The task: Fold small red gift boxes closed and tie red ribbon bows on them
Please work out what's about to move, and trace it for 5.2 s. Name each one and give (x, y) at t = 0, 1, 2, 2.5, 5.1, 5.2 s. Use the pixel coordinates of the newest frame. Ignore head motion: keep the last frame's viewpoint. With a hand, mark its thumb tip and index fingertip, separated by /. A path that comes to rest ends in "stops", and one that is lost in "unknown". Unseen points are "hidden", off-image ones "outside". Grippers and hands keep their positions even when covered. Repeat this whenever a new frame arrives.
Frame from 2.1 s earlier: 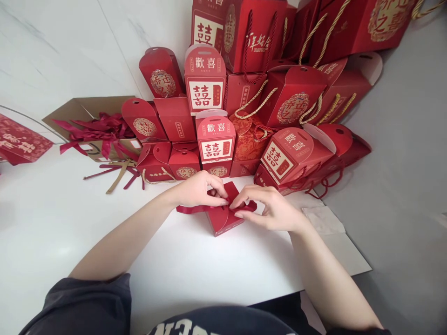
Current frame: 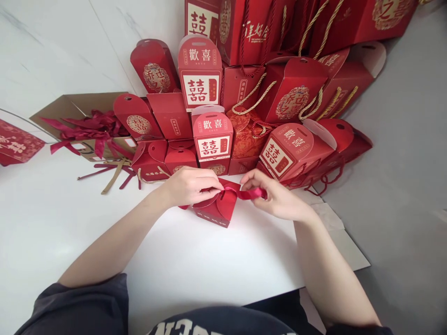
small red gift box: (217, 206) (215, 203) (217, 206) (214, 207) (221, 196) (215, 206)
red satin ribbon: (230, 189) (217, 196) (217, 198) (217, 199) (224, 195) (220, 195)
left hand: (218, 190)/(221, 192) (201, 195)/(196, 196) (203, 198)/(189, 203) (201, 205)/(200, 204) (202, 240)/(211, 224) (206, 209)/(207, 195)
right hand: (249, 197)/(243, 186) (241, 195)/(241, 186) (239, 198)/(252, 206) (238, 197)/(246, 204) (234, 195)/(241, 206) (234, 193)/(240, 206)

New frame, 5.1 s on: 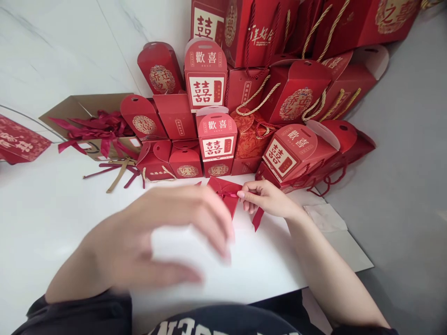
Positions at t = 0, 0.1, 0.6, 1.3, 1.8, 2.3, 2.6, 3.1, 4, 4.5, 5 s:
small red gift box: (225, 195) (219, 205) (218, 203) (219, 210) (217, 208) (223, 204) (228, 206) (227, 209) (230, 205) stops
left hand: (209, 236)/(217, 222) (212, 207)/(212, 193) (213, 199)/(196, 204) (216, 199)/(222, 201) (222, 193)/(222, 194) (223, 197)/(226, 193) (229, 200)/(231, 191) (232, 203)/(230, 200) (232, 188)/(223, 187) (232, 199)/(229, 190) (224, 192)/(229, 189)
right hand: (238, 194)/(244, 205) (238, 192)/(244, 205) (239, 194)/(247, 205) (238, 191)/(244, 201) (238, 191)/(244, 202) (245, 193)/(250, 201) (239, 199)/(233, 201) (231, 195)/(226, 194) (236, 190)/(234, 193) (240, 195)/(233, 198) (238, 192)/(233, 192)

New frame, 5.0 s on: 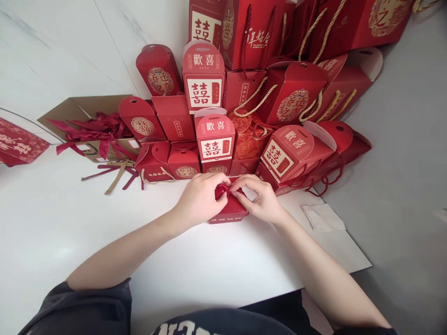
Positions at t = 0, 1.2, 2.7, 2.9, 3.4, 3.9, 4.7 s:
left hand: (222, 193)/(228, 189) (227, 194)/(213, 190) (201, 187)/(216, 195) (200, 188)/(215, 196) (208, 188)/(221, 189) (205, 186)/(216, 190) (221, 183)/(207, 191)
right hand: (236, 193)/(231, 193) (233, 191)/(232, 194) (237, 192)/(239, 193) (237, 192)/(239, 193) (237, 191)/(239, 193) (236, 191)/(241, 193) (239, 183)/(243, 195)

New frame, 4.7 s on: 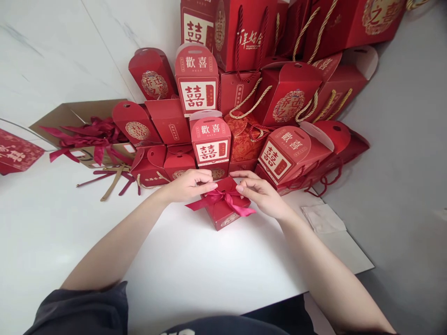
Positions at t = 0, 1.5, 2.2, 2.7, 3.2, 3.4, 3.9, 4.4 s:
small red gift box: (226, 204) (221, 202) (223, 202) (224, 204) (225, 204) (224, 205) (219, 201) (211, 211)
red satin ribbon: (225, 196) (221, 195) (221, 195) (222, 199) (224, 197) (221, 197) (214, 194) (218, 203)
left hand: (218, 187)/(204, 195) (214, 193)/(204, 200) (217, 191)/(201, 198) (220, 195)/(199, 193) (219, 197)/(199, 193) (215, 206)/(201, 198) (209, 190)/(199, 200) (216, 202)/(191, 211)
right hand: (237, 187)/(241, 199) (234, 198)/(237, 199) (239, 188)/(249, 202) (233, 189)/(239, 200) (240, 192)/(254, 202) (245, 201)/(256, 209) (238, 212)/(239, 206) (219, 243)/(216, 247)

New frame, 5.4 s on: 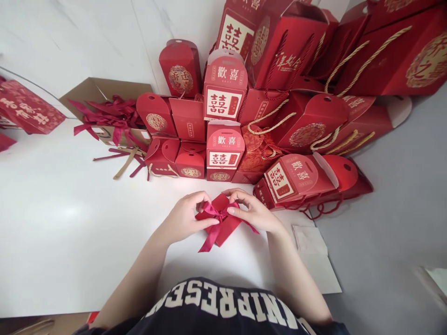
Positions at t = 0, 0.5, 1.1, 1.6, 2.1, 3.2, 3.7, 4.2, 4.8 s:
small red gift box: (219, 220) (213, 211) (216, 213) (217, 213) (218, 211) (207, 206) (207, 207) (211, 212) (217, 218)
red satin ribbon: (219, 215) (214, 207) (217, 209) (218, 209) (218, 208) (207, 202) (208, 203) (210, 209) (216, 216)
left hand: (216, 219)/(207, 213) (199, 207)/(181, 223) (205, 224)/(196, 233) (203, 225)/(193, 230) (208, 208)/(205, 210) (206, 202)/(187, 205) (207, 203)/(187, 207) (212, 209)/(191, 209) (219, 219)/(197, 215)
right hand: (228, 210)/(233, 210) (227, 205)/(228, 211) (229, 199)/(235, 212) (230, 194)/(232, 210) (228, 199)/(231, 211) (227, 220)/(221, 225) (229, 203)/(234, 217) (222, 249)/(226, 254) (222, 211)/(224, 216)

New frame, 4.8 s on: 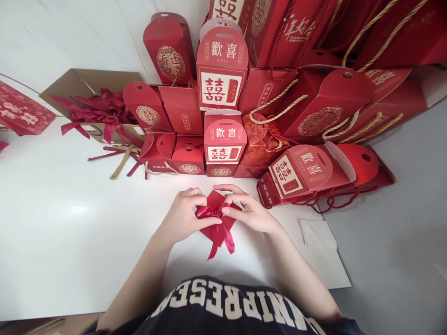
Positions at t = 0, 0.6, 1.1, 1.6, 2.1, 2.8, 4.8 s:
small red gift box: (218, 218) (216, 217) (216, 217) (216, 208) (214, 208) (213, 210) hidden
red satin ribbon: (217, 216) (217, 215) (216, 214) (217, 205) (215, 204) (214, 207) hidden
left hand: (221, 219)/(197, 215) (218, 221)/(194, 216) (207, 206)/(190, 216) (206, 198)/(190, 209) (204, 195)/(189, 209) (204, 196)/(186, 207) (115, 144)/(110, 138)
right hand: (223, 210)/(226, 216) (227, 203)/(235, 216) (230, 203)/(235, 217) (236, 196)/(233, 196) (227, 219)/(233, 232) (233, 225)/(243, 232) (220, 218)/(224, 222)

